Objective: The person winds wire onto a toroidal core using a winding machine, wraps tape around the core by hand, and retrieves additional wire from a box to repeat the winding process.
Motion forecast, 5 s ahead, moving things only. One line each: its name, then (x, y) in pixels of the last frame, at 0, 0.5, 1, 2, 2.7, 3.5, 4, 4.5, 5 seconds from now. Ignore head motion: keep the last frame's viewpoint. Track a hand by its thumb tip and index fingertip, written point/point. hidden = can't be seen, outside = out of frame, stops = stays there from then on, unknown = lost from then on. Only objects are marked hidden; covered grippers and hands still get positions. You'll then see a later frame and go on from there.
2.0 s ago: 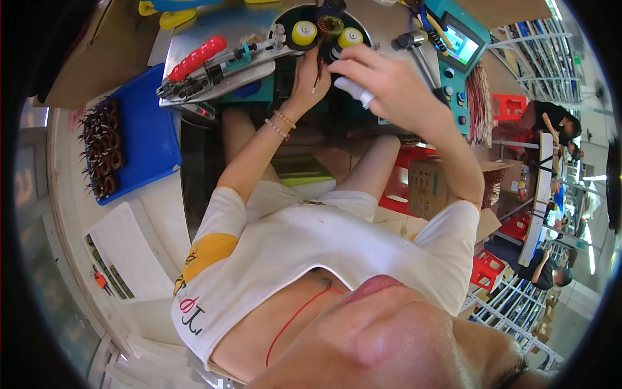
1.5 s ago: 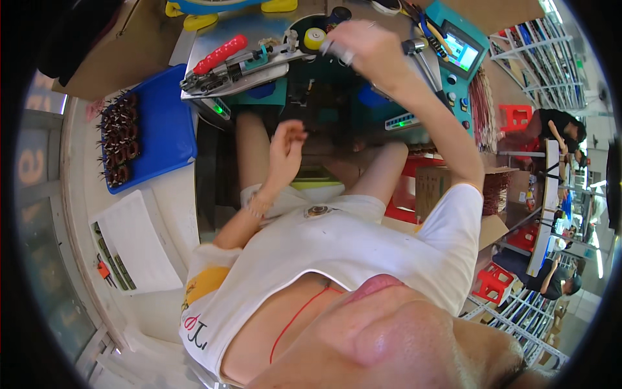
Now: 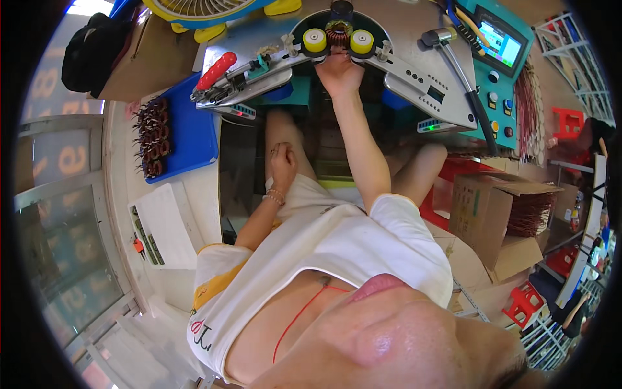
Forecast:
red toggle clamp handle: (216, 71) (216, 71) (181, 88) hidden hidden hidden hidden hidden hidden
left hand: (288, 152)/(290, 146) (260, 102)/(257, 96) (151, 49)/(167, 81) (220, 35)/(214, 58) (229, 31)/(219, 54) (220, 36)/(212, 60) (219, 36)/(211, 59) (215, 39)/(208, 64) (225, 37)/(219, 60)
right hand: (360, 42)/(341, 28) (335, 72)/(332, 78) (354, 37)/(353, 24) (528, 86)/(526, 85) (521, 85)/(521, 86) (533, 90)/(534, 87) (524, 90)/(524, 91) (529, 79)/(529, 80) unknown

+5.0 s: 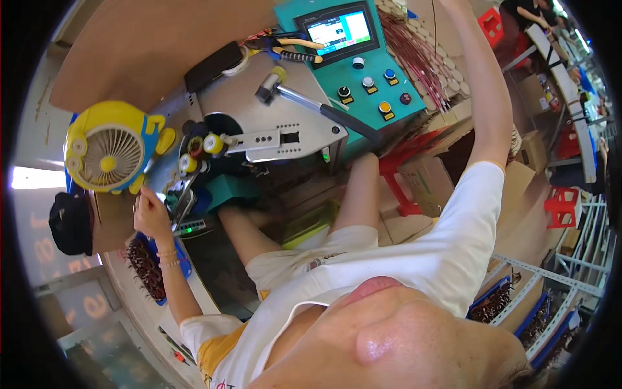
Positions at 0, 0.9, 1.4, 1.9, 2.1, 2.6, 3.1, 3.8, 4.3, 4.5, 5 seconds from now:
length of reddish copper wire: (433, 24) (204, 204) (184, 136) (195, 154) (199, 160) (269, 194) (275, 203) (250, 253) (242, 157) (199, 153) (219, 188)
left hand: (144, 186)/(151, 202) (243, 226)/(249, 214) (193, 157)/(193, 146) (169, 143)/(167, 133) (212, 183)/(208, 175) (244, 164)/(240, 158) (248, 149)/(246, 143) (223, 210)/(235, 211) (247, 220)/(259, 221) (250, 179)/(252, 173) (236, 220)/(219, 211)
right hand: outside (140, 171)/(147, 164) unknown

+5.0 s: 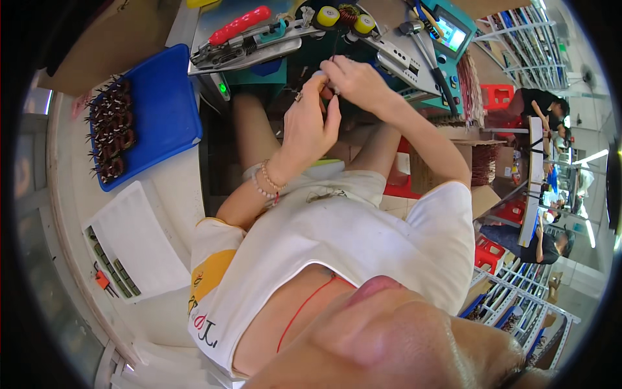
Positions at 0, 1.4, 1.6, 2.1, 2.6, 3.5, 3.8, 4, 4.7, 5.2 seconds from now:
length of reddish copper wire: (333, 60) (337, 55) outside (347, 3) (330, 35) (327, 37) (332, 19) (336, 2) (340, 5) (324, 22)
left hand: (335, 100)/(328, 80) (336, 69)/(326, 56) (334, 7)/outside (345, 26)/outside (333, 49)/(326, 42) (329, 47)/(318, 55) (344, 12)/(339, 21) outside (344, 23)/outside (343, 20)/(338, 10)
right hand: (328, 77)/(328, 67) (346, 60)/(338, 49) outside outside (399, 126)/(391, 113) (398, 166)/(392, 156) (384, 161)/(378, 153) (377, 131)/(372, 123) outside (327, 68)/(321, 53)

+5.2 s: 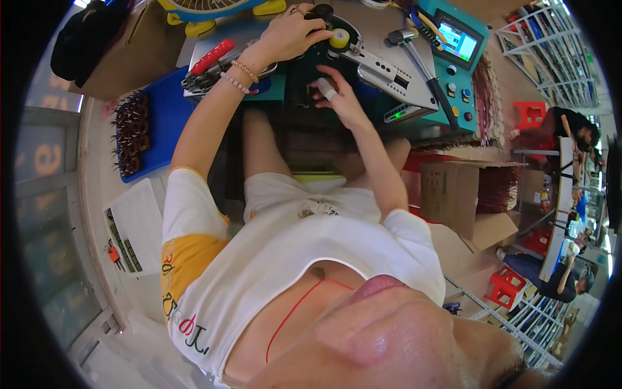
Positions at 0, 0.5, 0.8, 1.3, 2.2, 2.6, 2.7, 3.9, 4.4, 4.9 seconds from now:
green toroidal core with copper windings: hidden hidden hidden hidden (323, 24) (291, 70) (281, 86) (327, 19) (320, 25) (318, 22)
red toggle clamp handle: (212, 56) (212, 56) (212, 56) (212, 56) (154, 73) (204, 62) (204, 62) hidden (152, 73) (152, 71)
length of reddish copper wire: (314, 39) (307, 53) (304, 54) hidden hidden hidden hidden hidden hidden hidden
left hand: (325, 36)/(321, 26) (317, 38)/(313, 29) (318, 38)/(314, 29) (318, 28)/(314, 19) (132, 38)/(144, 64) (281, 72)/(291, 59) (264, 86)/(281, 73) (245, 17)/(232, 33) (138, 42)/(160, 65) (134, 43)/(157, 66)
right hand: (317, 84)/(313, 69) (302, 53)/(303, 40) (299, 73)/(302, 55) (307, 52)/(313, 40) (335, 36)/(329, 15) (307, 95)/(294, 71) (310, 115)/(305, 81) (351, 25)/(333, 14) (343, 36)/(327, 26) (333, 32)/(321, 21)

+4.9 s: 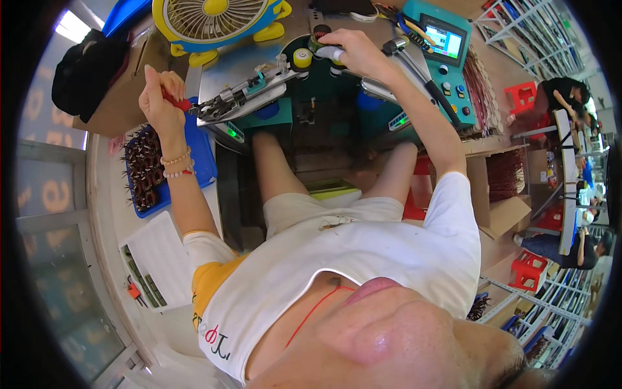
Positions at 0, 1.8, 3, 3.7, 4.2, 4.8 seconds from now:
red toggle clamp handle: (171, 97) (226, 83) stops
length of reddish copper wire: hidden hidden hidden (518, 182) (537, 171) (508, 180)
right hand: (334, 50)/(321, 40) (503, 175)/(503, 180) (501, 169)/(503, 174) (543, 169)/(543, 168) (573, 161)/(570, 158) (517, 180)/(517, 174)

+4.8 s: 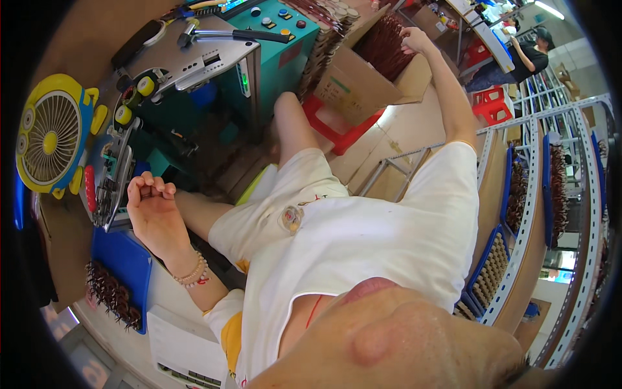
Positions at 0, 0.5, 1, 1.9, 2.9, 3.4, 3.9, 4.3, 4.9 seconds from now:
length of reddish copper wire: (395, 47) (418, 40) (265, 180) (183, 125) (106, 80) (148, 100) (166, 107) (171, 115) (202, 142)
left hand: (134, 190)/(142, 184) (150, 177)/(158, 171) (223, 120)/(234, 97) (181, 115)/(190, 105) (118, 83)/(118, 72) (163, 113)/(154, 112) (172, 109)/(165, 105) (168, 115)/(174, 107) (172, 119)/(184, 111)
right hand: (403, 39)/(399, 35) (435, 15)/(428, 9) (290, 1)/outside (185, 70)/(168, 70) unknown

